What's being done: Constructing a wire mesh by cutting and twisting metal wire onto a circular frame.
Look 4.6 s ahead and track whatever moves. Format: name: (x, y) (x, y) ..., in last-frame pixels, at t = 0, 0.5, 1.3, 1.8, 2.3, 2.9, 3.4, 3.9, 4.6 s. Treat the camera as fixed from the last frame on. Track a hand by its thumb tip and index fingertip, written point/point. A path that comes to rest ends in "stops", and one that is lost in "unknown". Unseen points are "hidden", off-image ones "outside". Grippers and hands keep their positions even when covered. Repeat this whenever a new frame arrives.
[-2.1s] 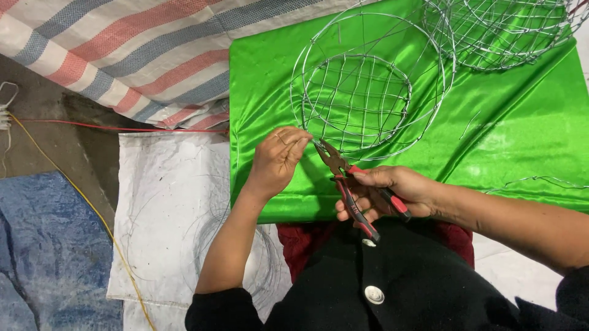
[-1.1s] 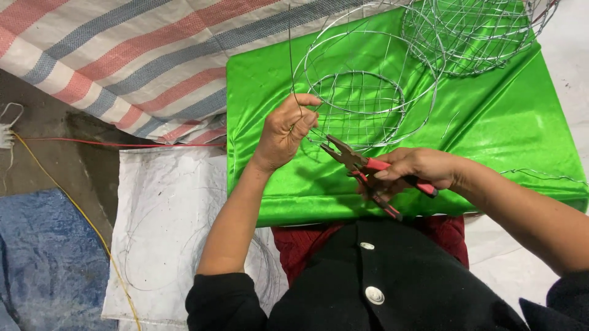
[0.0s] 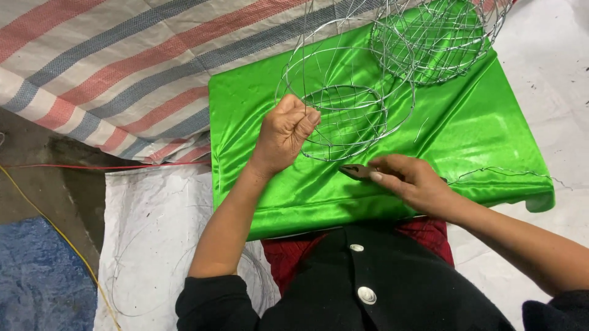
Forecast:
red and black pliers: (375, 175) (385, 186) (385, 186) (385, 186) (374, 184) (383, 178) (426, 142) (374, 168) (352, 159)
unfinished circular wire frame: (345, 103) (332, 99) (315, 100) (313, 97) (301, 94) (297, 92) (300, 98) stops
left hand: (317, 114)/(321, 124) (308, 111)/(317, 126) (286, 80)/(296, 108) (316, 117)/(326, 110) (292, 98)/(303, 108) (285, 95)/(293, 87) (288, 107)/(292, 94) (291, 112)/(295, 97) (292, 113)/(295, 98)
right hand: (374, 180)/(370, 161) (342, 142)/(332, 138) (330, 132)/(325, 124) (334, 130)/(323, 122) (367, 192)/(372, 174) (391, 188)/(398, 179) (457, 163)/(428, 154) (399, 183)/(388, 178) (362, 176)/(365, 170)

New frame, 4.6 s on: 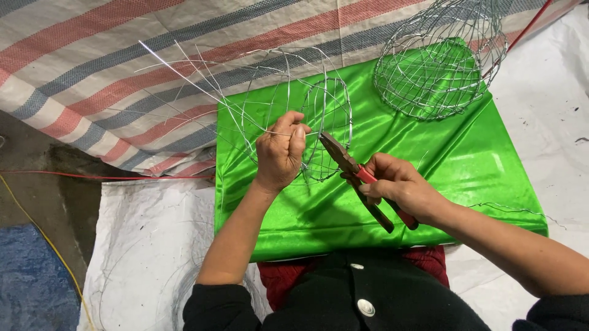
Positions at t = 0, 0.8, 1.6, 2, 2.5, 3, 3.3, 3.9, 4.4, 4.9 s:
left hand: (300, 128)/(303, 115) (297, 128)/(301, 118) (297, 129)/(300, 119) (298, 128)/(300, 119) (294, 127)/(297, 119) (295, 128)/(297, 120) (295, 128)/(298, 121) (300, 132)/(308, 134) (303, 135)/(307, 137) (308, 134)/(312, 136)
right hand: (363, 191)/(366, 186) (355, 194)/(361, 185) (353, 192)/(361, 185) (352, 191)/(360, 183) (352, 193)/(361, 187) (345, 193)/(355, 186) (343, 188)/(355, 185) (355, 185)/(363, 183) (364, 183)/(364, 183) (368, 183)/(365, 183)

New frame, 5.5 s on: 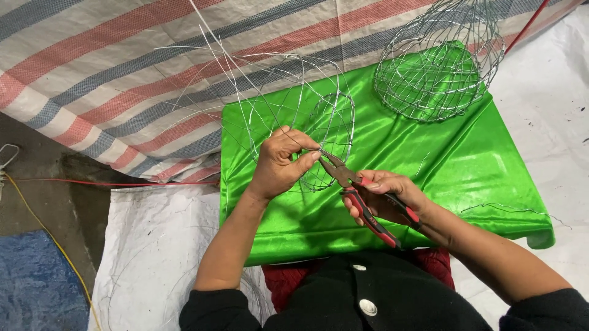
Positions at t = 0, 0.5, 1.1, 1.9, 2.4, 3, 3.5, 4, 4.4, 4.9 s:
red and black pliers: (357, 188) (354, 186) (366, 198) (370, 217) (354, 220) (351, 220) (348, 223) (346, 227) (343, 228) (340, 229)
unfinished circular wire frame: (315, 122) (310, 123) (323, 132) (338, 147) stops
left hand: (321, 153)/(320, 149) (312, 152)/(314, 151) (309, 160)/(307, 161) (310, 169)/(313, 176) (305, 175)/(309, 180) (307, 179)/(310, 184) (302, 181)/(304, 183) stops
right hand: (373, 187)/(363, 190) (372, 190)/(369, 189) (389, 206)/(373, 203) (398, 222)/(386, 219) (380, 217)/(365, 220) (377, 217)/(361, 220) (371, 220)/(358, 225) (367, 222)/(356, 229) (361, 217)/(352, 233) (357, 222)/(349, 234)

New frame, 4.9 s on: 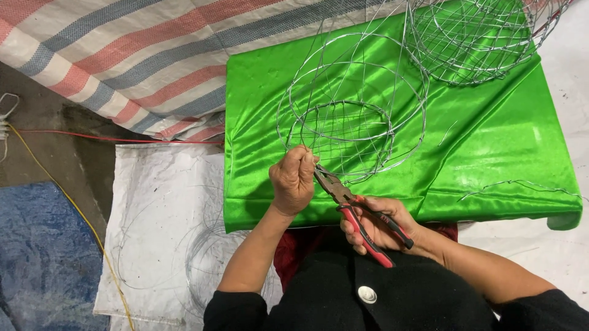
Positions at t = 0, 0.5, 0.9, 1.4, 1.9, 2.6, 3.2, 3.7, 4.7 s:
red and black pliers: (350, 203) (349, 205) (354, 201) (353, 203) (358, 206) (357, 200) (371, 204) (375, 185) (371, 180)
left hand: (309, 153)/(311, 156) (307, 152)/(311, 154) (314, 149)/(316, 152) (312, 148)/(314, 151) (314, 146)/(316, 150) (318, 129)/(322, 134) (317, 132)/(321, 138) (320, 132)/(325, 136) (325, 138)/(329, 144)
right hand: (368, 196)/(359, 209) (369, 201)/(354, 208) (375, 197)/(362, 209) (371, 199)/(361, 210) (375, 230)/(369, 217) (384, 221)/(376, 213) (378, 231)/(378, 222) (372, 211)/(390, 209) (368, 203)/(388, 202)

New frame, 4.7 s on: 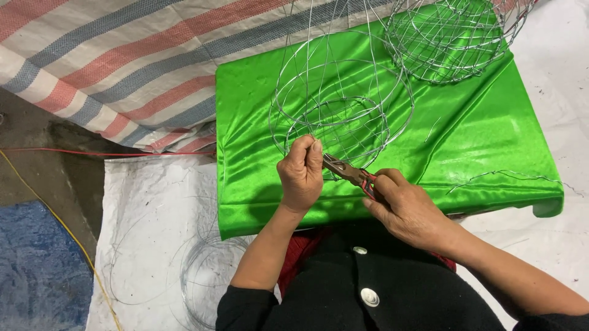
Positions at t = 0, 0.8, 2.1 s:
right hand: (361, 201)/(380, 200) (364, 200)/(380, 196) (374, 187)/(378, 168)

